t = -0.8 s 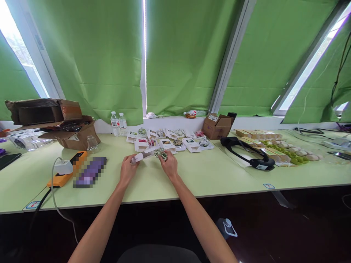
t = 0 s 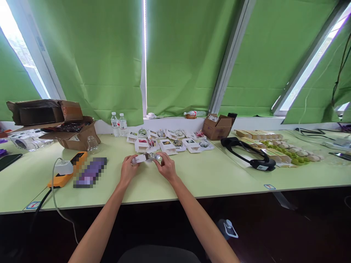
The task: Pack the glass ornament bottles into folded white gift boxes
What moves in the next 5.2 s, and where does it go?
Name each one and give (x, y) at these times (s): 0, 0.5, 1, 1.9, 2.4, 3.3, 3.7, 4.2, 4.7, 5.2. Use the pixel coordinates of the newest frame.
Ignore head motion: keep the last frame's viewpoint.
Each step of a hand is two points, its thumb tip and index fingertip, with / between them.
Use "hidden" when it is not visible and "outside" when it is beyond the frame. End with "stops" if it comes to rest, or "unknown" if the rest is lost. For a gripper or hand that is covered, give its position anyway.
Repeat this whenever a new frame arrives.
small white gift box with printed text: (146, 155) (145, 159) (144, 159) (144, 160) (144, 160) stops
glass ornament bottle: (155, 157) (151, 160) (149, 162) (149, 162) (148, 163) (147, 165) stops
left hand: (139, 163)/(138, 157) (143, 165)/(141, 156) (142, 165)/(141, 158) (143, 166)/(140, 158) (143, 167)/(140, 158) (143, 168)/(140, 159) stops
right hand: (156, 161)/(156, 154) (153, 164)/(152, 157) (153, 167)/(149, 159) (150, 168)/(148, 161) (150, 168)/(148, 161) (149, 169)/(147, 162) (150, 169)/(147, 161) (150, 169)/(147, 163) stops

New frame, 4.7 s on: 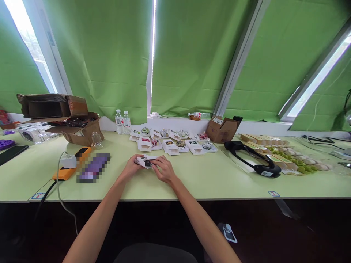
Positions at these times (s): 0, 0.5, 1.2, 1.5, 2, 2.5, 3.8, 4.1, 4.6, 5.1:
left hand: (146, 167)/(145, 158) (146, 168)/(145, 158) (146, 169)/(146, 159) (146, 169)/(146, 159) (145, 167)/(146, 159) (149, 166)/(149, 159) (149, 162)/(146, 150) (148, 161)/(145, 155) (148, 162)/(145, 155) (145, 159)/(144, 153)
right hand: (154, 167)/(150, 162) (152, 167)/(149, 163) (152, 167)/(149, 164) (153, 167)/(149, 163) (160, 161)/(157, 159) (160, 161)/(158, 159) (163, 158)/(159, 158) (162, 158)/(159, 157) stops

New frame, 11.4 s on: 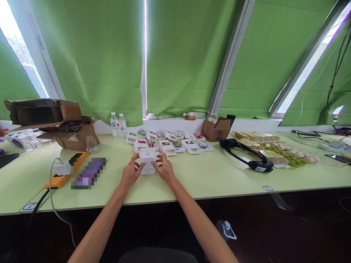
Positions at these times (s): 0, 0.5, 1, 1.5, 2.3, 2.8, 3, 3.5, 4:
left hand: (144, 164)/(140, 154) (144, 164)/(143, 157) (144, 164)/(142, 157) (144, 164)/(142, 157) (144, 165)/(143, 157) (145, 164)/(144, 157) (148, 162)/(147, 156) (150, 160)/(148, 155) (149, 160)/(149, 153)
right hand: (153, 163)/(159, 150) (153, 163)/(159, 150) (153, 163)/(158, 151) (154, 163)/(153, 155) (154, 164)/(153, 155) (154, 163)/(154, 154) stops

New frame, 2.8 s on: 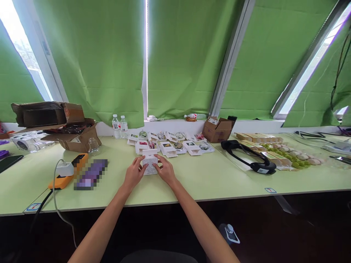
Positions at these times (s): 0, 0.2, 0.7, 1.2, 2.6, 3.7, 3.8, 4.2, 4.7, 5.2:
right hand: (155, 165)/(155, 155) (157, 164)/(157, 154) (158, 163)/(158, 154) (158, 164)/(157, 154) (158, 163)/(160, 153) stops

